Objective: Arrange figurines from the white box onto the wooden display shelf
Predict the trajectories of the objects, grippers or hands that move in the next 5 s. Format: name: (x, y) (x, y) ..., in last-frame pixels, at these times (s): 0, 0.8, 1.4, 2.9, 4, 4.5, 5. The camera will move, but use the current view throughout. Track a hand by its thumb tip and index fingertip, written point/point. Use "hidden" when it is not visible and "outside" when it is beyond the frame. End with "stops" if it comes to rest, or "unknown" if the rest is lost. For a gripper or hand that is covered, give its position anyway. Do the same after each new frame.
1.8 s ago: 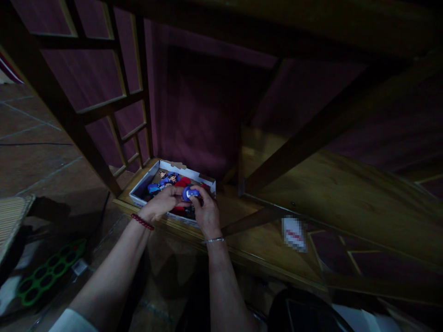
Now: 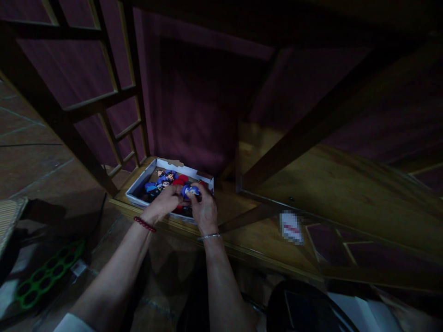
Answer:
left hand: (186, 202)/(195, 196) (185, 189)/(186, 187) (185, 186)/(187, 184) unknown

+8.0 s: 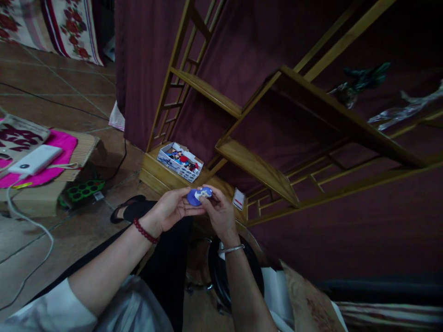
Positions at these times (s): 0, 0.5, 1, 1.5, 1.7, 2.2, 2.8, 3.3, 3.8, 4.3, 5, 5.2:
purple and white figurine with purple base: (199, 195) (205, 194) (204, 194) (185, 189) (184, 182) (185, 166) (187, 162) (197, 168) (197, 168) (197, 168) hidden hidden
left hand: (193, 190)/(200, 193) (201, 201)/(206, 193) (200, 197)/(203, 191) (187, 186)/(188, 186) (185, 178)/(187, 177) (188, 160)/(189, 159) (195, 156)/(194, 155) (177, 156)/(178, 154) (178, 150)/(179, 150) (182, 150)/(184, 148) (185, 153)/(186, 148) (187, 152)/(188, 147)
right hand: (202, 198)/(203, 186) (209, 197)/(212, 187) (206, 197)/(209, 187) (190, 187)/(191, 182) (188, 178)/(189, 175) (190, 161)/(191, 159) (191, 159)/(192, 156) unknown

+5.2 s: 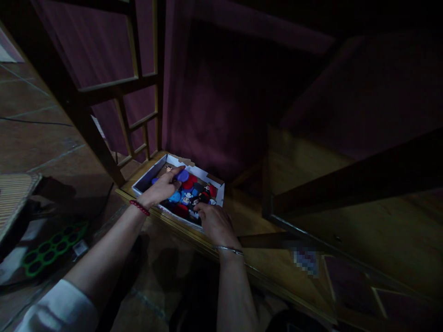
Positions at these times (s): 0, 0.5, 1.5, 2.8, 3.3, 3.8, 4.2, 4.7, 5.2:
blue-suited figurine with violet base: (180, 177) (188, 196) stops
left hand: (182, 183)/(186, 167) (189, 186)/(197, 176) (164, 191)/(171, 187) (171, 191)/(169, 180) (168, 190)/(173, 182) (173, 193)/(178, 190) (173, 191)/(185, 187) (170, 186)/(181, 184) (160, 177)/(167, 175)
right hand: (202, 212)/(192, 210) (194, 213)/(187, 209) (192, 211)/(188, 213) (194, 215)/(190, 209) (194, 211)/(191, 204) (197, 207)/(195, 203) stops

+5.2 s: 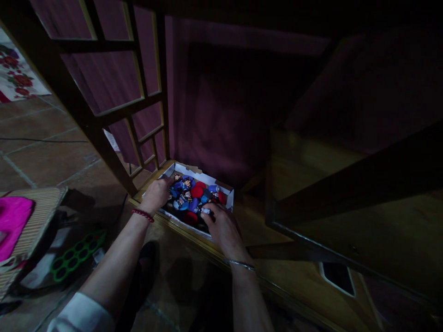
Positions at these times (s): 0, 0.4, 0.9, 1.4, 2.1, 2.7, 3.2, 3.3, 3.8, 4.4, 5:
left hand: (168, 186)/(175, 183) (172, 187)/(177, 183) (179, 192)/(186, 189) (196, 197)/(203, 192) (205, 200)/(211, 197) (204, 199)/(212, 195) (204, 201)/(211, 196) (203, 201)/(210, 195) (199, 188)/(205, 185) (199, 190)/(203, 189) (199, 193)/(201, 184)
right hand: (204, 214)/(201, 210) (205, 213)/(203, 208) (210, 211)/(204, 205) (215, 210)/(211, 205) (225, 209)/(220, 199) (224, 208)/(220, 198) (224, 206)/(220, 196) (224, 205)/(220, 196) (223, 202)/(220, 195) (211, 197)/(211, 194) (206, 198)/(209, 191)

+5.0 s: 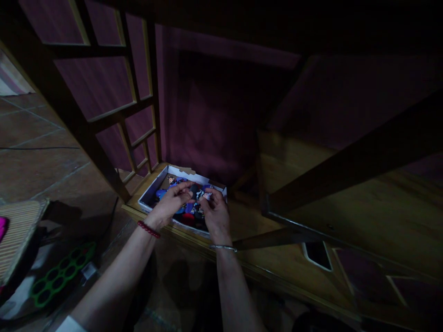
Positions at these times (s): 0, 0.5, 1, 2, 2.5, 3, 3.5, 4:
dark figurine with black base: (199, 194) (206, 193) (207, 194) stops
left hand: (196, 193)/(197, 184) (199, 197)/(201, 185) (200, 198)/(204, 184) (202, 198)/(205, 185) (203, 199)/(206, 185) (204, 200)/(207, 185) (203, 200)/(206, 184) (208, 200)/(210, 185)
right hand: (202, 197)/(205, 190) (210, 196)/(210, 188) (213, 196)/(214, 188) (211, 197)/(210, 190) (210, 196)/(210, 190) stops

